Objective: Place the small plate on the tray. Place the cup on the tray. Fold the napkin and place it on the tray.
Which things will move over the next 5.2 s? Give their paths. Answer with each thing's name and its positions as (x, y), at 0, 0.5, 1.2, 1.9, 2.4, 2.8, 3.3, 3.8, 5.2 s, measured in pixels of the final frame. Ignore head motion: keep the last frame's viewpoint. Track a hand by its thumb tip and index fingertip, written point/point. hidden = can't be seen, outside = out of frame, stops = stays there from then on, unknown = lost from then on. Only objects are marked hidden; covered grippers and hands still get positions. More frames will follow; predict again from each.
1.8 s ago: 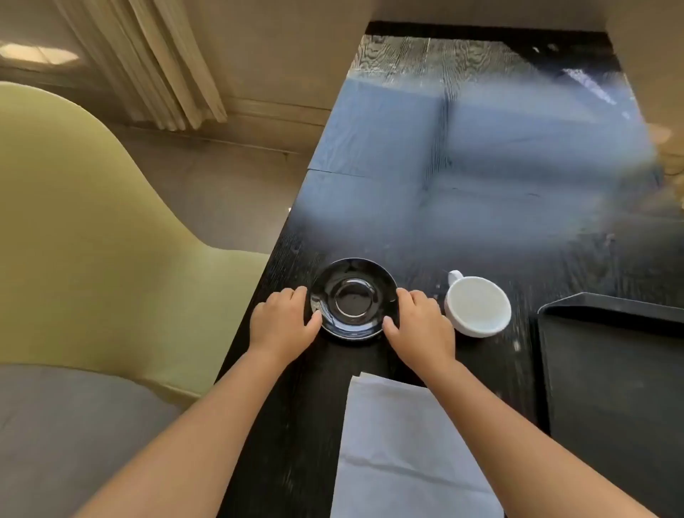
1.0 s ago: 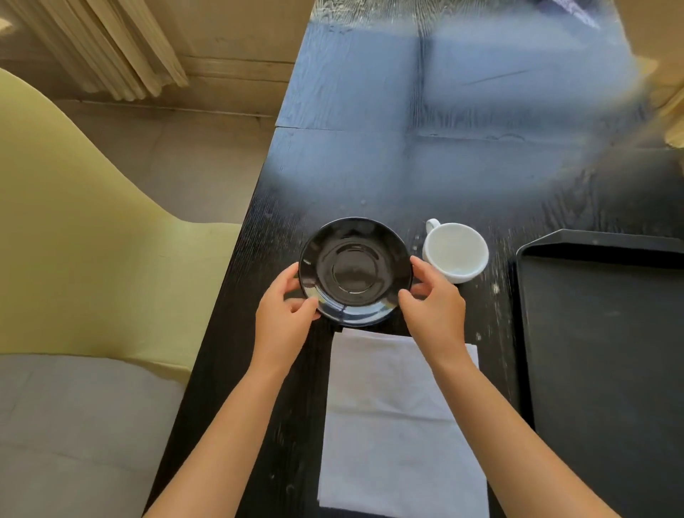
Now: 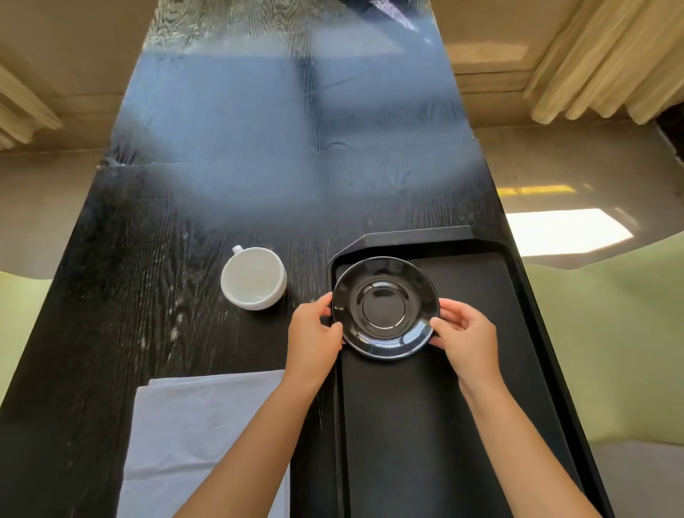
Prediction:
white cup: (253, 278) (253, 278) (254, 277) (333, 380) (395, 501) (397, 497) (398, 505) stops
left hand: (333, 322)/(332, 285) (342, 321)/(342, 288) (247, 318)/(237, 294) (318, 440)/(307, 402) outside outside outside/(295, 513) outside (111, 452)/(124, 442)
right hand: (432, 321)/(432, 301) (434, 325)/(436, 306) (281, 297)/(279, 275) (365, 410)/(373, 386) outside/(430, 498) outside/(435, 498) outside outside (270, 467)/(268, 458)

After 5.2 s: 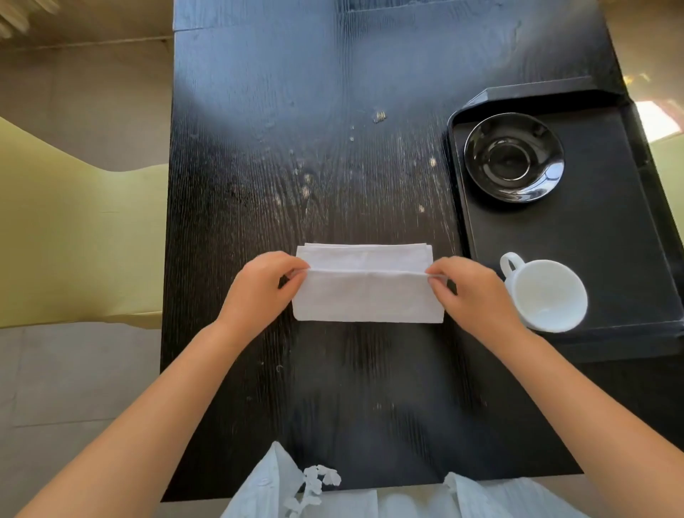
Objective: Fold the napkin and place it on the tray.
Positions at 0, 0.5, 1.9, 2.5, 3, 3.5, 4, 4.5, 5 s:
white cloth napkin: (368, 284) (364, 276) (364, 280) (372, 283) (533, 218) (607, 211) (603, 213) (599, 211) (612, 204)
left hand: (298, 272)/(304, 266) (329, 259)/(321, 219) (308, 273)/(303, 269) (306, 271)/(301, 256) (463, 159)/(490, 156) (609, 151)/(614, 143) (601, 195)/(609, 151) (595, 223)/(633, 178) (602, 193)/(628, 145)
right hand: (434, 278)/(429, 273) (398, 268)/(399, 229) (423, 276)/(431, 269) (436, 277)/(439, 270) (646, 250)/(643, 238) (655, 262)/(660, 256) (623, 267)/(640, 258) (619, 274)/(631, 252) (607, 248)/(621, 216)

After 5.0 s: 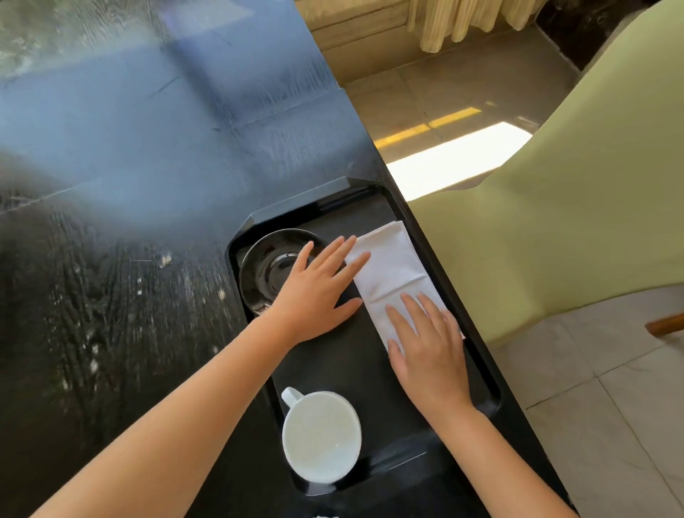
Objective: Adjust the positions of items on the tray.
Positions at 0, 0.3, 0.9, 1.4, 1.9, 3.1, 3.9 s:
small black plate: (285, 274) (285, 274) (297, 284) stops
white cup: (322, 436) (322, 436) (322, 436) (323, 434) (327, 418) (327, 387) (327, 387)
left hand: (363, 296)/(368, 246) (282, 333)/(276, 297) (278, 349)/(277, 323) (308, 493)/(309, 466) (306, 458)/(304, 457) (336, 347)/(332, 312) (381, 314)/(387, 263)
right hand: (394, 345)/(394, 310) (330, 318)/(319, 299) (338, 325)/(329, 311) (373, 434)/(354, 431) (357, 425)/(369, 435) (397, 356)/(396, 325) (395, 362)/(406, 317)

